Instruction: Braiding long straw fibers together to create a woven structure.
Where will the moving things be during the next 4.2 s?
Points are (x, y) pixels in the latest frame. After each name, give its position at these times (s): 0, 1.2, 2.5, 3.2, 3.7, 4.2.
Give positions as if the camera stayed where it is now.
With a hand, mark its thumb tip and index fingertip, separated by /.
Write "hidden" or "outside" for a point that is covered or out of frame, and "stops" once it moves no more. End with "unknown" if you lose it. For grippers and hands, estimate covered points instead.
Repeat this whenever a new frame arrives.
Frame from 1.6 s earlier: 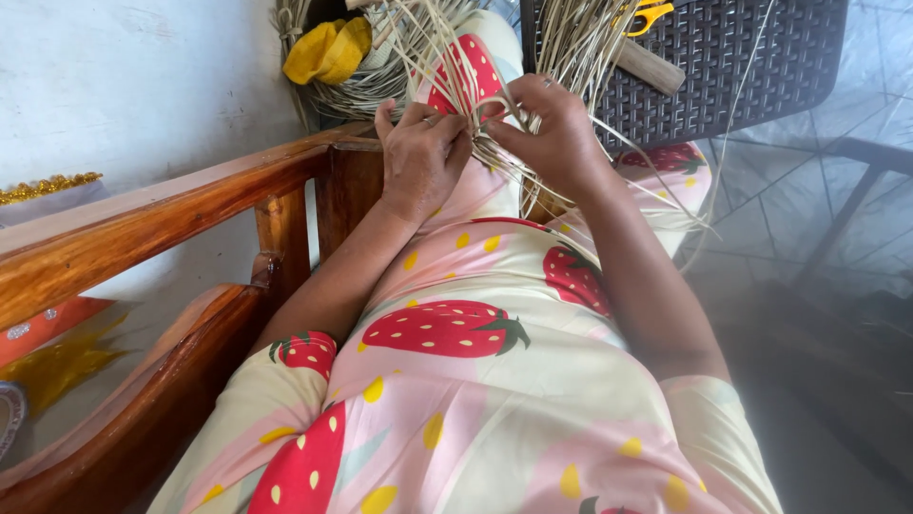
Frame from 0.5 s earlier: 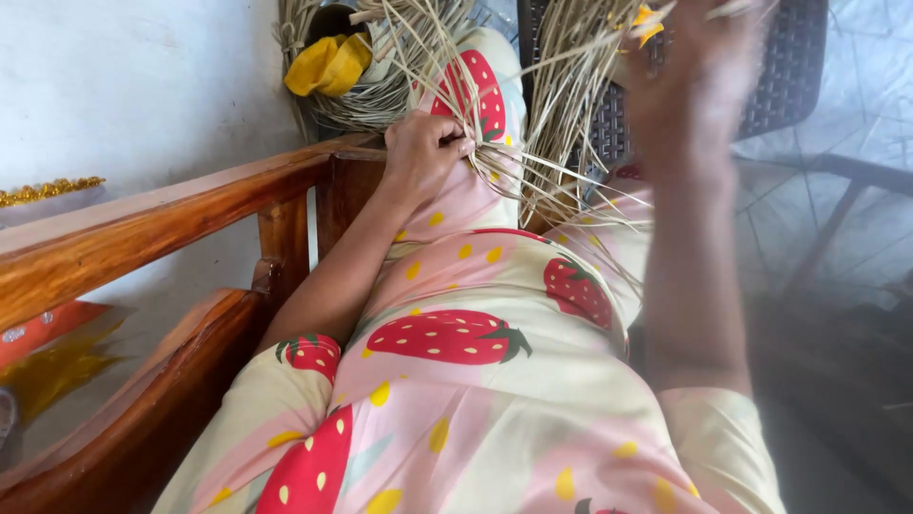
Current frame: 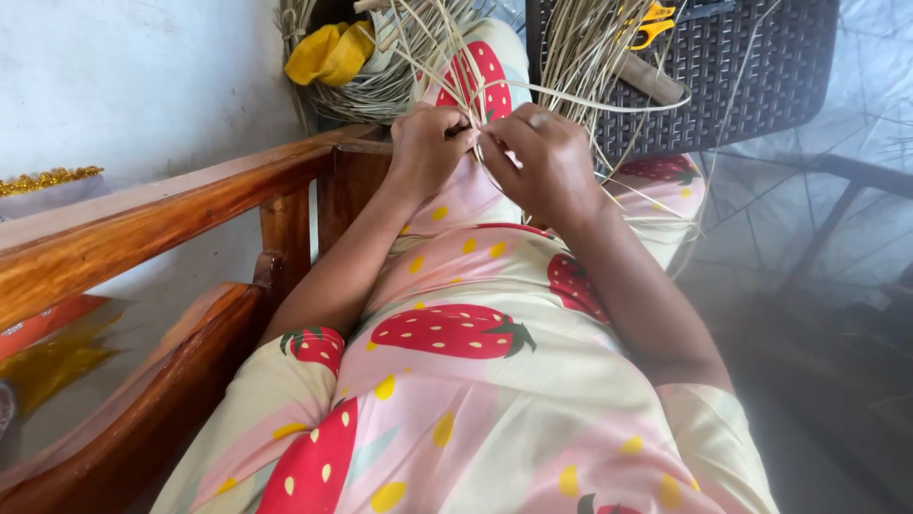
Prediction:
partly braided straw bundle: (478, 131) (481, 142) (478, 141) (468, 150) (479, 151) (477, 145)
right hand: (485, 130)/(489, 135) (491, 146)/(491, 145) (483, 135)/(495, 136) (462, 167)/(471, 163) (485, 174)/(509, 182) (471, 110)/(488, 112)

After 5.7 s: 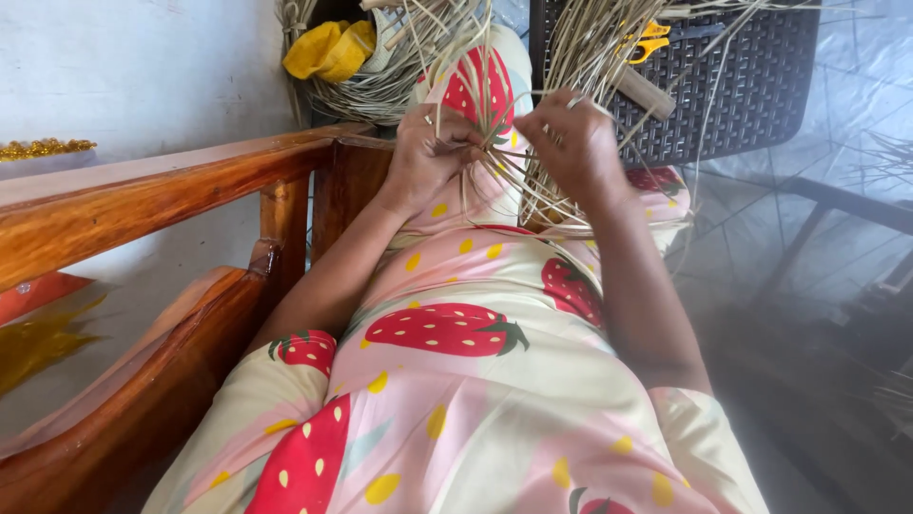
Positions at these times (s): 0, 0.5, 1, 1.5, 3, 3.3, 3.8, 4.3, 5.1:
partly braided straw bundle: (488, 141) (502, 143) (514, 148) (502, 177) (499, 155) (498, 165) (513, 152) (527, 156) (542, 156)
single thin straw strand: hidden hidden hidden hidden hidden hidden (589, 160) (575, 178) (607, 204)
left hand: (487, 152)/(483, 142) (470, 123)/(470, 115) (474, 140)/(466, 143) unknown
right hand: (512, 130)/(516, 133) (506, 150)/(493, 173) (504, 148)/(496, 182) (502, 178)/(505, 201) (646, 287)/(634, 290) (648, 217)/(653, 218) (591, 171)/(594, 173) (578, 177)/(590, 176) (597, 203)/(609, 201)

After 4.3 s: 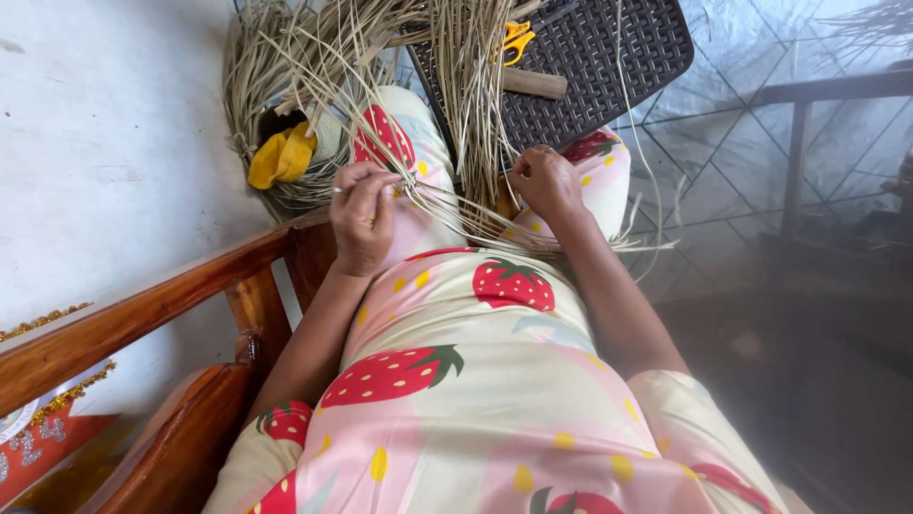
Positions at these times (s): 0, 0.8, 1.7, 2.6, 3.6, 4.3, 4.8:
single thin straw strand: (508, 180) (512, 193) (542, 179) (531, 205) (490, 180) (484, 138) (475, 166)
left hand: (388, 183)/(398, 176) (483, 212)/(505, 206) (419, 183)/(434, 178) (462, 199)/(464, 202) (474, 180)/(483, 149) (243, 92)/(248, 107) (448, 156)/(454, 155)
right hand: (510, 178)/(522, 173) (520, 195)/(531, 189) (674, 194)/(673, 193) (602, 192)/(600, 176) (502, 193)/(494, 193) (756, 169)/(750, 173) (485, 174)/(476, 171)

